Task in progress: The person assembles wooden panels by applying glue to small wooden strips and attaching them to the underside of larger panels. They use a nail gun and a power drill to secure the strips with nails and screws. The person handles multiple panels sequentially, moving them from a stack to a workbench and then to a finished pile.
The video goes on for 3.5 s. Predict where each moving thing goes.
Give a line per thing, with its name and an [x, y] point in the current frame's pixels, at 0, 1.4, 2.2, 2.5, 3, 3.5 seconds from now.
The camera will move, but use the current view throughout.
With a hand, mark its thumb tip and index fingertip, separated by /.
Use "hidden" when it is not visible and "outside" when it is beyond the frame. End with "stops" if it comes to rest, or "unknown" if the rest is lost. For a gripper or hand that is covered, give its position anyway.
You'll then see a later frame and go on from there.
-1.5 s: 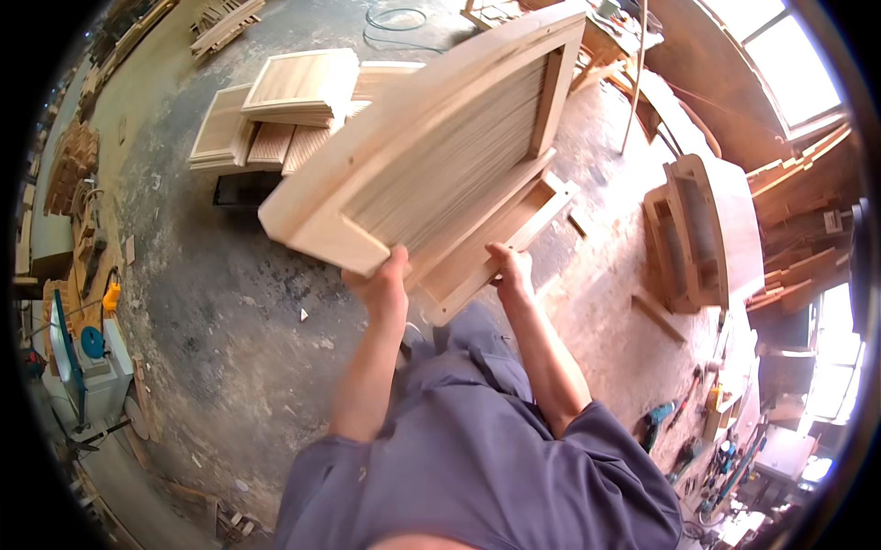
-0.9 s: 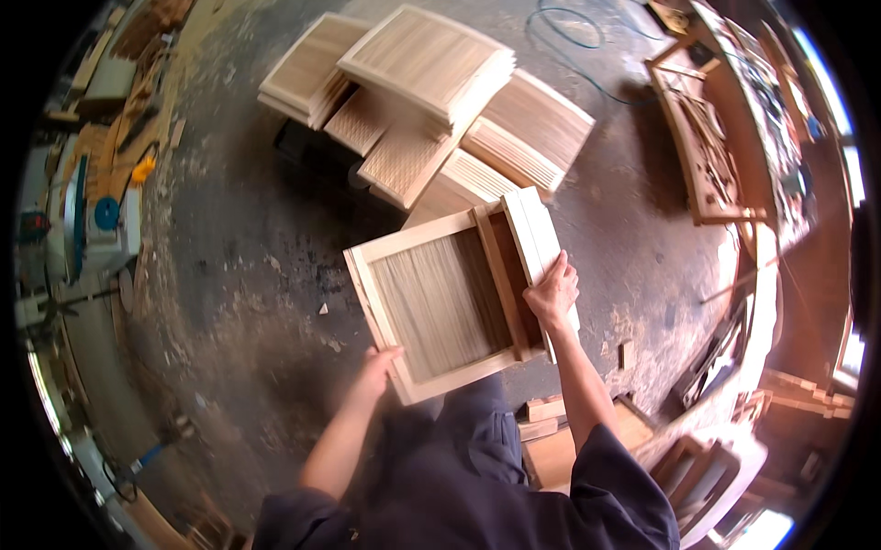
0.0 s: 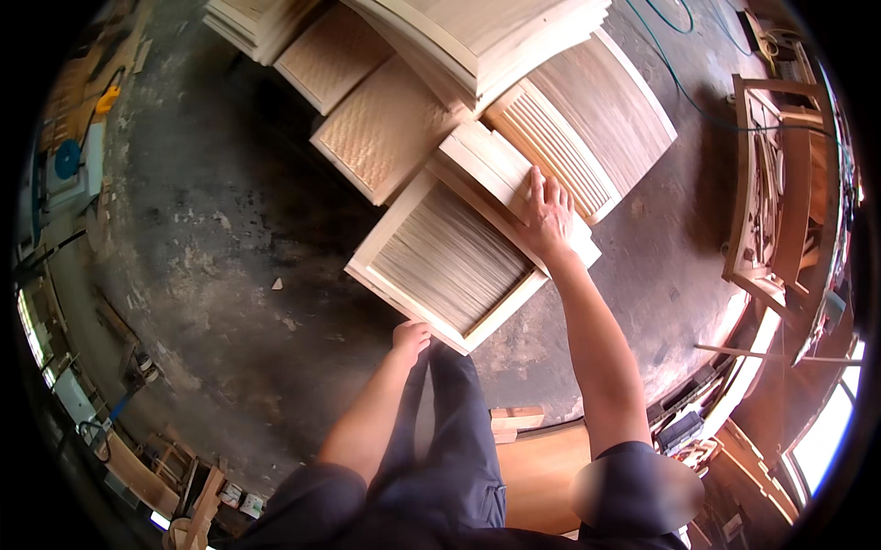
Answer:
framed wooden panel with fluted edge: [585, 124] [585, 124] [585, 124] [592, 113] [573, 131] [615, 114]
left hand: [428, 324]/[427, 321] [452, 491]/[448, 487] [594, 243]/[582, 242] [541, 203]/[539, 210] [519, 219]/[519, 215] [563, 202]/[565, 206]
right hand: [520, 219]/[538, 167] [494, 183]/[510, 153] [692, 160]/[687, 179] [646, 101]/[633, 122] [626, 101]/[617, 126] [658, 120]/[646, 126]

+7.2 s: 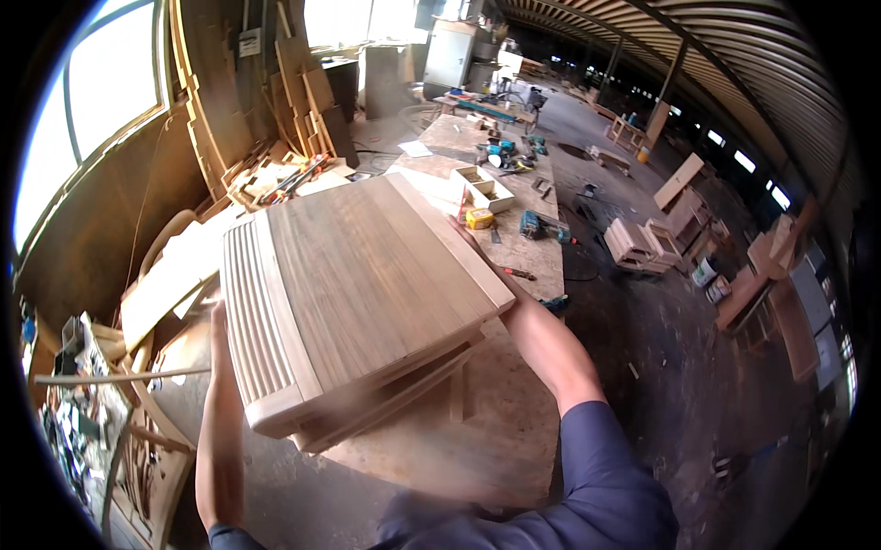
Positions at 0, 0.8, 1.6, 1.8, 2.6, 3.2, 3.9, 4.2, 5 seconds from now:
framed wooden panel with fluted edge: [358, 289] [360, 278] [286, 188] [236, 366] [488, 438] [472, 342] [418, 381] [421, 399] [461, 406]
framed wooden panel with fluted edge: [385, 392] [332, 335] stops
left hand: [226, 300]/[250, 292] [264, 446]/[260, 431] [313, 349]/[284, 329] [365, 433]/[333, 452] [605, 502]/[605, 508] [488, 416]/[479, 414] [471, 436]/[452, 446] [517, 457]/[505, 463] [518, 389]/[505, 383]
right hand: [447, 212]/[419, 222] [420, 332]/[408, 300] [369, 253]/[370, 246] [448, 332]/[461, 334] [544, 365]/[530, 354] [507, 296]/[506, 290] [495, 283]/[491, 276] [507, 235]/[506, 236] [455, 212]/[456, 208]

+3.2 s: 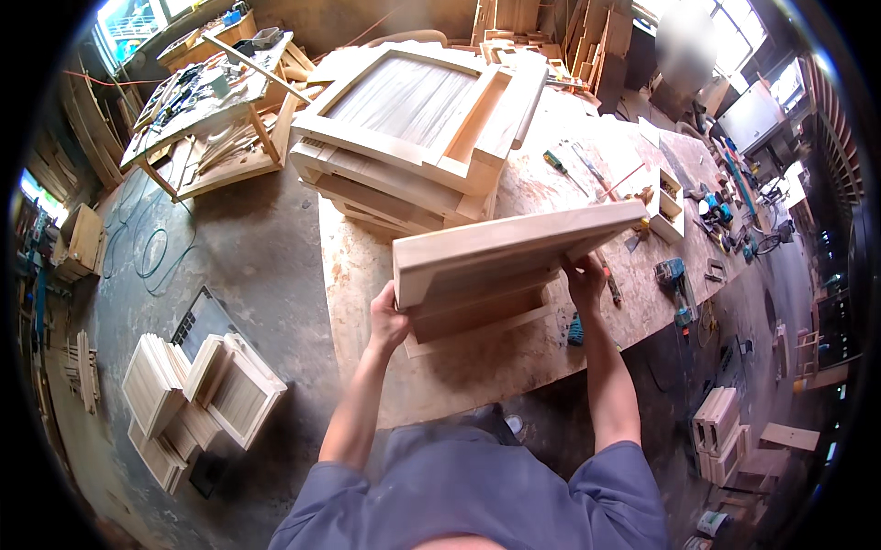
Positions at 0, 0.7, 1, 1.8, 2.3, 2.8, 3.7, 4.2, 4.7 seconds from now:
framed wooden panel with fluted edge: [502, 268] [432, 244] [416, 255] [425, 283] [424, 256] [479, 233] stops
narrow wooden strip with holes: hidden hidden hidden [621, 156] [665, 168] [631, 244] [565, 275] [563, 266] [577, 254]
red-handled glue brush: [628, 177] [628, 177] [628, 177] [628, 177] [628, 177] [628, 177] [628, 177] [624, 183] [638, 199]
left hand: [418, 302]/[413, 290] [393, 303]/[372, 289] [402, 372]/[388, 362] [481, 342]/[480, 325] [476, 325]/[475, 309] [598, 299]/[585, 278] [570, 299]/[566, 295] [566, 274]/[560, 270] [572, 259]/[575, 255]
right hand: [563, 260]/[570, 256] [568, 240]/[572, 233] [634, 242]/[634, 243] [621, 193]/[627, 193] [685, 193]/[679, 196] [636, 310]/[612, 314] [630, 264]/[631, 255] [606, 191]/[606, 194] [636, 200]/[632, 205]

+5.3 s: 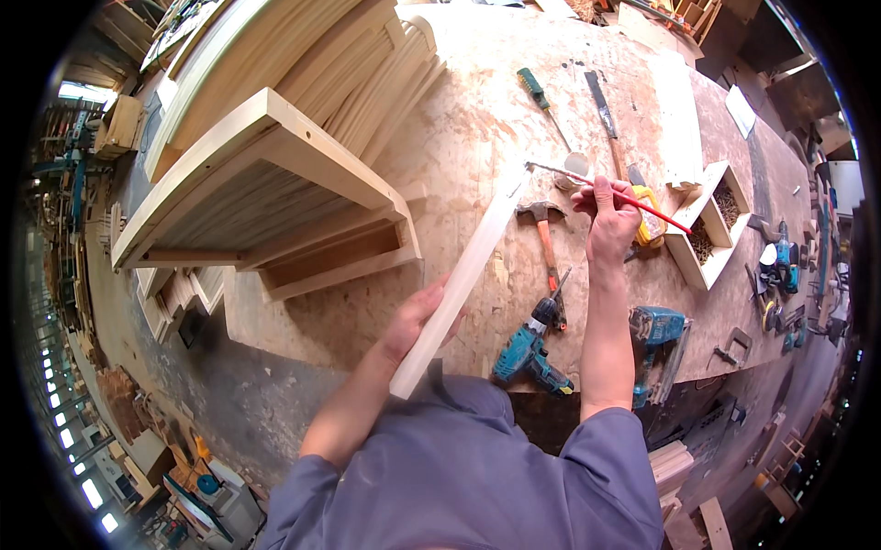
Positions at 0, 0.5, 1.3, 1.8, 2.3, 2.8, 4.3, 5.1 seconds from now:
narrow wooden strip with holes: [463, 278] [470, 250] [475, 232] [450, 223] [464, 216] [461, 235] [470, 259] [387, 312]
red-handled glue brush: [610, 192] [551, 288] [633, 240] [630, 188] [529, 306] [550, 274] [643, 185] [609, 161]
left hand: [438, 287]/[467, 274] [455, 244]/[482, 232] [459, 229]/[479, 216] [440, 216]/[457, 216] [454, 202]/[476, 200] [455, 219]/[475, 202] [448, 299]/[452, 255] [335, 333]/[318, 329]
right hand: [602, 180]/[598, 186] [538, 263]/[545, 267] [618, 213]/[616, 222] [630, 175]/[622, 182] [536, 286]/[532, 288] [549, 254]/[546, 262] [623, 167]/[625, 174] [399, 365]/[396, 352]

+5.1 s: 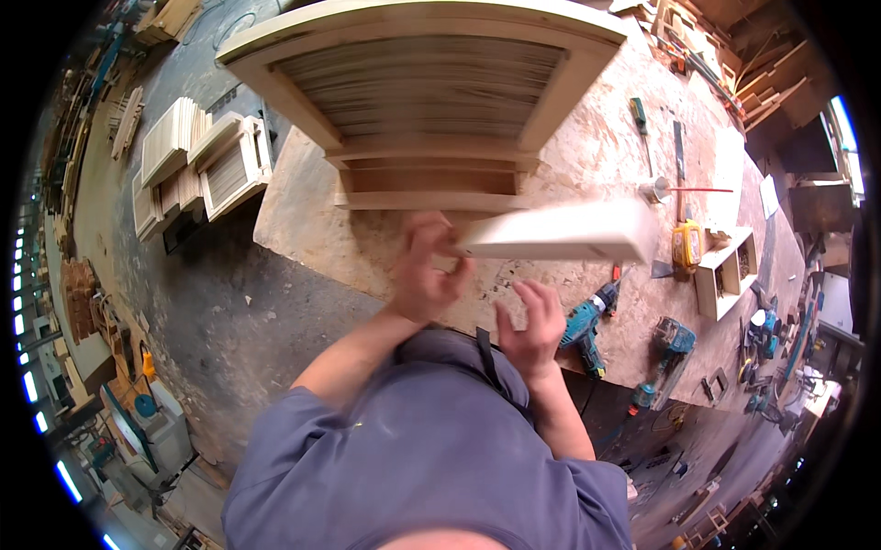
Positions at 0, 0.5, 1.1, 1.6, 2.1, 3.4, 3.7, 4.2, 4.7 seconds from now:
narrow wooden strip with holes: [544, 236] [381, 205] [426, 192] [427, 195] [430, 196] [431, 198] [430, 198] [433, 196] [448, 199]
left hand: [464, 247]/[456, 234] [427, 234]/[421, 235] [332, 192]/[338, 191] [336, 196]/[337, 197] [332, 195]/[332, 195] [332, 197]/[330, 194] [333, 196]/[328, 189] [331, 192]/[328, 186] [377, 198]/[372, 173]
right hand: [507, 300]/[522, 283] [501, 247]/[496, 227] [514, 199]/[507, 182] [514, 196]/[505, 180] [528, 209]/[530, 176] [537, 211]/[530, 189] [536, 209]/[527, 192] stops

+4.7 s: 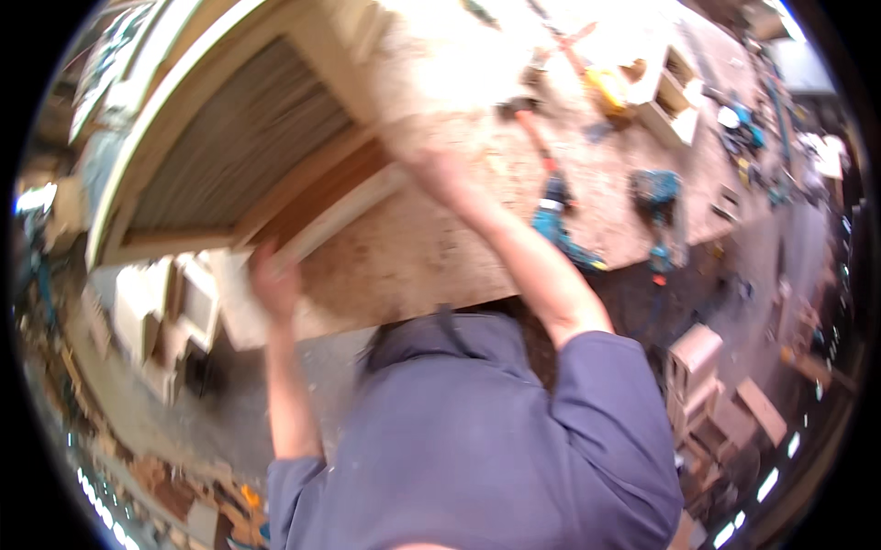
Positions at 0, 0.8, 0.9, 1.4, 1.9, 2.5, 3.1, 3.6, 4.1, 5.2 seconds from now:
narrow wooden strip with holes: [340, 214] [329, 224] [330, 224] [328, 225] [335, 223] [335, 227] [337, 225] [324, 226] stops
teal pneumatic nail gun: [658, 208] [658, 208] [654, 195] [679, 199] [498, 162] [419, 160] [412, 158] [489, 231] [462, 251] [495, 275]
left hand: [289, 256]/[270, 241] [371, 198]/[362, 191] [371, 197]/[363, 190] [375, 199]/[362, 192] [384, 193]/[375, 192] [381, 197]/[381, 194] [384, 197]/[383, 192] [302, 260]/[289, 242] [280, 278]/[271, 266] [270, 287]/[259, 273]
right hand: [418, 163]/[401, 154] [598, 168]/[608, 146] [646, 198]/[664, 179] [664, 216]/[672, 209] [503, 206]/[499, 183] [440, 204]/[446, 199] [433, 203]/[439, 199] [483, 273]/[491, 249] [466, 289]/[463, 269] [493, 309]/[487, 299]

